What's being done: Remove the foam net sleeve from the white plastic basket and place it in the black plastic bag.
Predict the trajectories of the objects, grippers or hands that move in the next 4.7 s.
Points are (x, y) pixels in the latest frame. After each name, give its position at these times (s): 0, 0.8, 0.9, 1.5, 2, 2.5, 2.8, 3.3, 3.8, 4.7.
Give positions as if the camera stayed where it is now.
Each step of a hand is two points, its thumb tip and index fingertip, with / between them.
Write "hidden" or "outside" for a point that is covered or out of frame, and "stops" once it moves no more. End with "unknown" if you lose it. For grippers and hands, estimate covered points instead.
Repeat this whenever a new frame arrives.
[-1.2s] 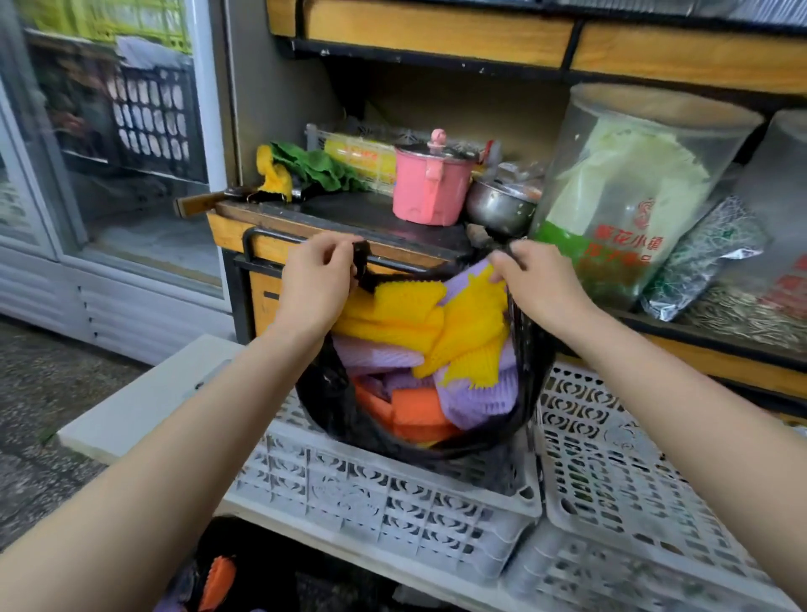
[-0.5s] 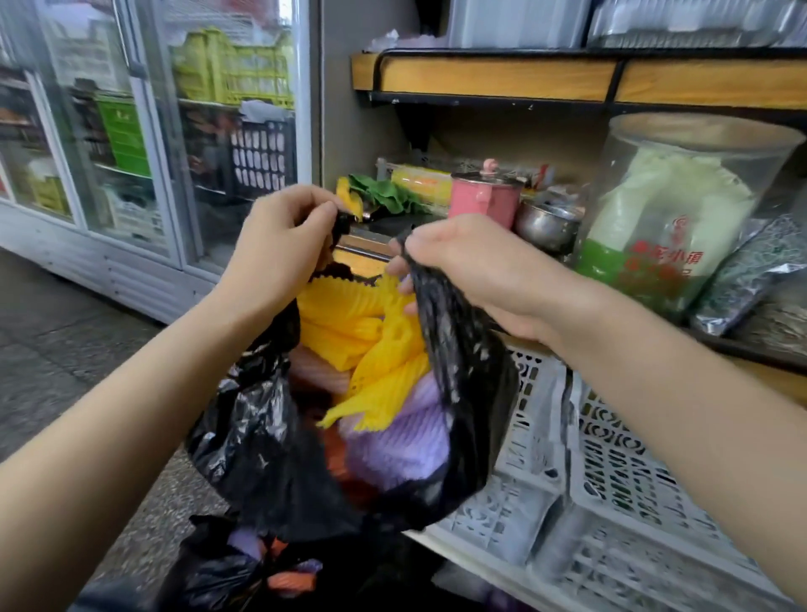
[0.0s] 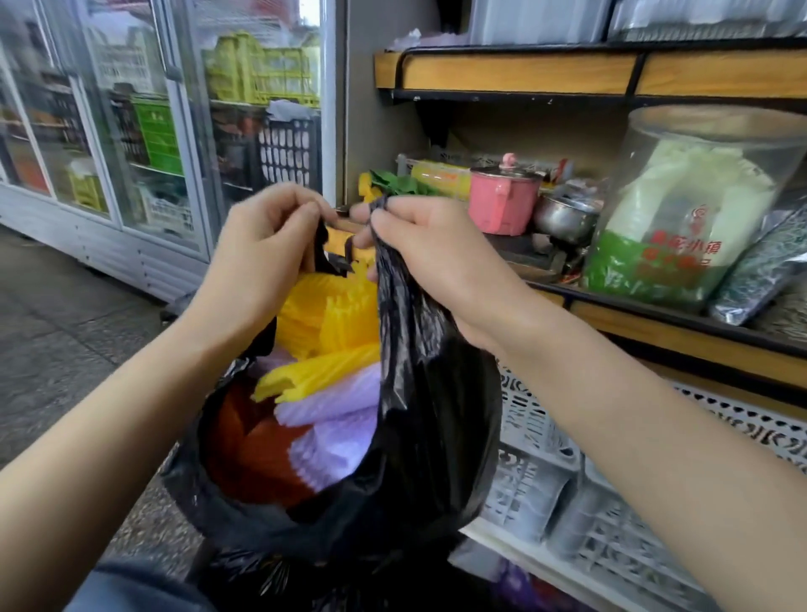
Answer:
black plastic bag filled with colorful foam net sleeves: (347, 410) (400, 590) (429, 596) outside outside outside outside outside outside outside
left hand: (313, 210)/(338, 226) (419, 478)/(426, 477) (425, 490)/(431, 487) (411, 516)/(406, 509) (420, 544)/(405, 548) (398, 540)/(380, 560) (406, 514)/(403, 535) (338, 512)/(341, 517) (423, 518)/(435, 525) (381, 522)/(381, 530)
right hand: (375, 228)/(355, 249) (446, 490)/(443, 481) (441, 502)/(442, 497) (414, 545)/(406, 513) (419, 577)/(424, 585) (460, 591)/outside (457, 541)/(457, 556) (494, 553)/(507, 572) (430, 540)/(428, 497) (455, 541)/(465, 572)

